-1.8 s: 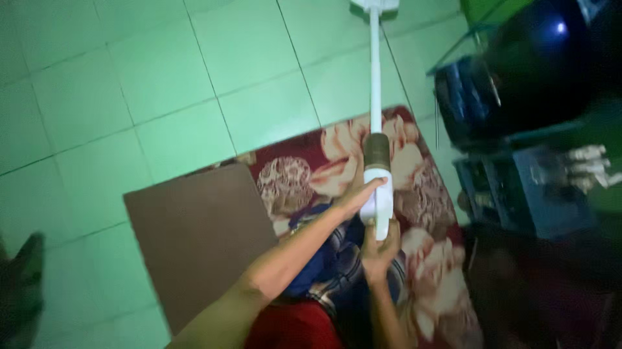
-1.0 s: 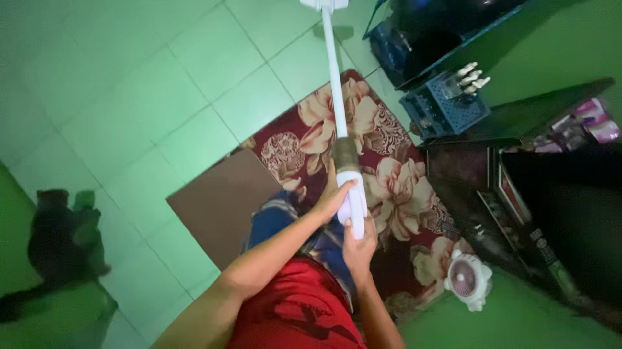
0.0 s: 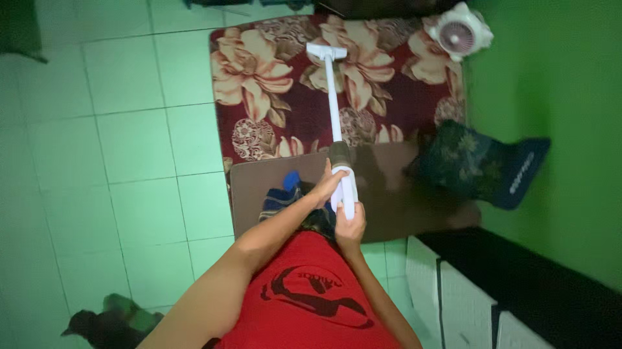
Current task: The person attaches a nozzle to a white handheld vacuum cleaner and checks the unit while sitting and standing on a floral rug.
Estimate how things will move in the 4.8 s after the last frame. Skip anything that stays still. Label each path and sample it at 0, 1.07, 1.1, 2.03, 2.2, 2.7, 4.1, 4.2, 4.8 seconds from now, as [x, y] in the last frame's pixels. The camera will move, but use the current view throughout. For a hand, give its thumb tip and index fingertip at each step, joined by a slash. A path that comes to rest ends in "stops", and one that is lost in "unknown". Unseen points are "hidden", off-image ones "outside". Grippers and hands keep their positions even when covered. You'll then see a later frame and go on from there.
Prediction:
white stick vacuum cleaner: [338, 149] [341, 175] [341, 173] [301, 162] [303, 166] [302, 164] [328, 141] [331, 138] [344, 122]
left hand: [347, 173]/[326, 160] [341, 191]/[338, 195] [340, 191]/[336, 195] [289, 174]/[295, 180] [291, 178]/[297, 181] [292, 175]/[295, 178] [315, 153]/[310, 152] [318, 152]/[316, 153] [332, 134]/[331, 138]
right hand: [341, 204]/[345, 206] [330, 219]/[333, 216] [329, 218]/[332, 215] [267, 190]/[287, 184] [269, 193]/[287, 189] [267, 196]/[281, 193] [297, 174]/[306, 171] [300, 172]/[309, 169] [314, 152]/[323, 151]

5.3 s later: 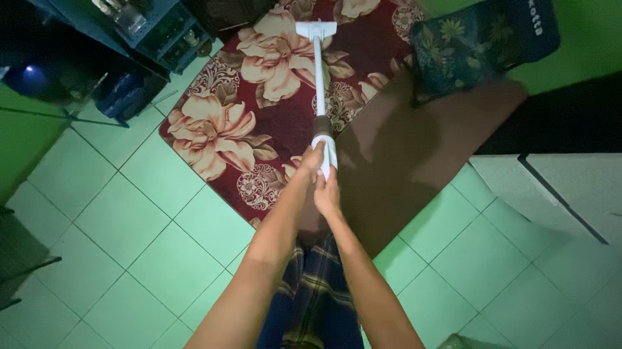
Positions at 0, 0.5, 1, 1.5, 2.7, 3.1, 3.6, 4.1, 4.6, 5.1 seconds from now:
white stick vacuum cleaner: [322, 122] [324, 151] [326, 170] [330, 147] [317, 104] [313, 137] [313, 185] [314, 175] [313, 140] [306, 102]
left hand: [321, 141]/[320, 145] [327, 168]/[326, 168] [328, 190]/[331, 192] [336, 169]/[329, 172] [321, 123]/[321, 131] [318, 159]/[321, 163] [315, 212]/[313, 212] [320, 199]/[314, 201] [319, 161]/[323, 165] [313, 121]/[316, 131]
right hand: [320, 171]/[327, 162] [326, 204]/[330, 195] [329, 228]/[332, 218] [339, 201]/[341, 193] [321, 151]/[322, 146] [314, 189]/[316, 183] [315, 248]/[319, 237] [320, 236]/[320, 226] [319, 192]/[321, 186] [309, 148]/[310, 144]

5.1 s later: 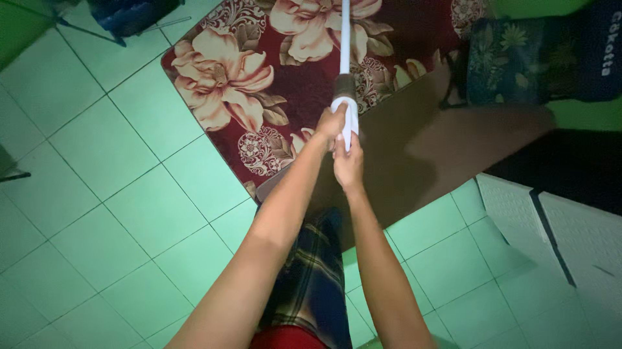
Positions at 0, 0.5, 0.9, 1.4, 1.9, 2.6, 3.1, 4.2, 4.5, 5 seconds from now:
white stick vacuum cleaner: [345, 80] [341, 84] [333, 132] [333, 171] [336, 193] [331, 181] [320, 147] [343, 100] [364, 82] [370, 93]
left hand: [344, 102]/[343, 112] [342, 107]/[332, 112] [335, 157]/[325, 159] [336, 192]/[323, 189] [339, 212]/[334, 213] [333, 202]/[329, 200] [321, 170]/[316, 169] [337, 123]/[332, 129] [362, 105]/[360, 112] [368, 113]/[361, 119]
right hand: [339, 136]/[339, 130] [337, 141]/[335, 137] [330, 192]/[329, 188] [332, 234]/[333, 226] [338, 255]/[337, 245] [331, 241]/[331, 233] [313, 206]/[312, 202] [331, 153]/[332, 152] [364, 133]/[365, 129] [372, 146]/[369, 146]

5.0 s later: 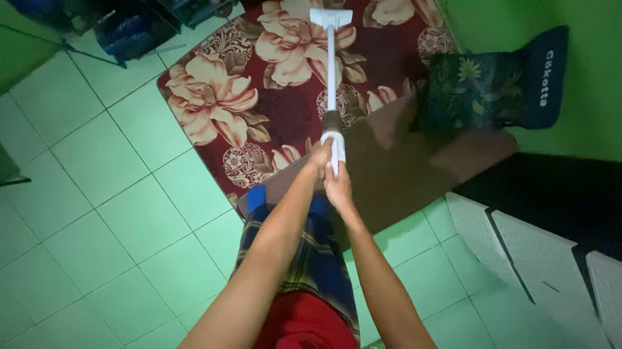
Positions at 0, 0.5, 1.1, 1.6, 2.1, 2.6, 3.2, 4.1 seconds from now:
white stick vacuum cleaner: [331, 116] [333, 160] [331, 158] [326, 129] [322, 119] [317, 161] [300, 184] [311, 161]
left hand: [332, 134]/[328, 138] [335, 184]/[329, 185] [334, 178]/[336, 180] [328, 149]/[331, 153] [323, 134]/[313, 139] [319, 181]/[319, 180] [297, 205]/[301, 207] [313, 177]/[320, 181]
right hand: [328, 163]/[328, 162] [336, 213]/[337, 209] [333, 210]/[335, 207] [324, 175]/[324, 173] [318, 165]/[318, 165] [316, 213]/[315, 213] [289, 238]/[294, 233] [306, 200]/[306, 198]

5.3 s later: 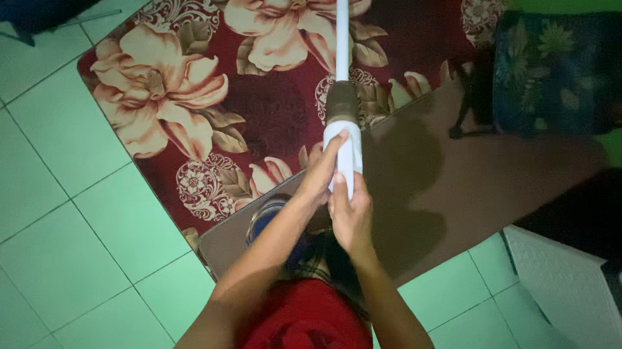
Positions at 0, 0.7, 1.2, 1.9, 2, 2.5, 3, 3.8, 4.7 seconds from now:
white stick vacuum cleaner: [342, 94] [323, 206] [315, 149] [304, 135] [303, 150] [300, 215] [298, 195] [308, 113] [311, 218]
left hand: [339, 134]/[342, 144] [331, 246]/[331, 237] [328, 185]/[330, 182] [310, 167]/[316, 165] [308, 182]/[314, 175] [302, 242]/[297, 223] [304, 224]/[284, 197] [315, 142]/[308, 138] [315, 240]/[313, 223]
right hand: [338, 176]/[332, 178] [335, 299]/[327, 290] [329, 230]/[323, 224] [310, 212]/[303, 213] [307, 230]/[307, 218] [300, 315]/[317, 275] [299, 291]/[312, 252] [310, 192]/[325, 163] [307, 314]/[324, 271]

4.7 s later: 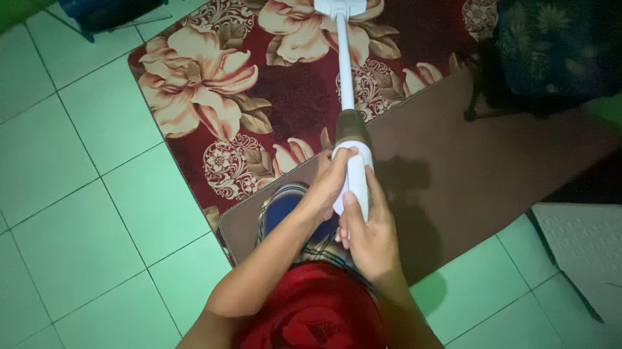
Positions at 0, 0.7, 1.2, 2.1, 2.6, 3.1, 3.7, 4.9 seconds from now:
white stick vacuum cleaner: [349, 120] [355, 65] [360, 43] [350, 150] [365, 104] [386, 56] [383, 118] [377, 112]
left hand: [351, 148]/[344, 154] [352, 98]/[342, 106] [354, 76]/[345, 85] [340, 176]/[336, 177] [350, 136]/[346, 137] [374, 89]/[362, 94] [370, 150]/[365, 150] [355, 143]/[352, 150]
right hand: [349, 196]/[362, 170] [349, 127]/[361, 111] [351, 96]/[365, 83] [319, 229]/[348, 199] [332, 174]/[359, 153] [361, 113]/[382, 98] [355, 185]/[377, 165] [341, 170]/[362, 156]

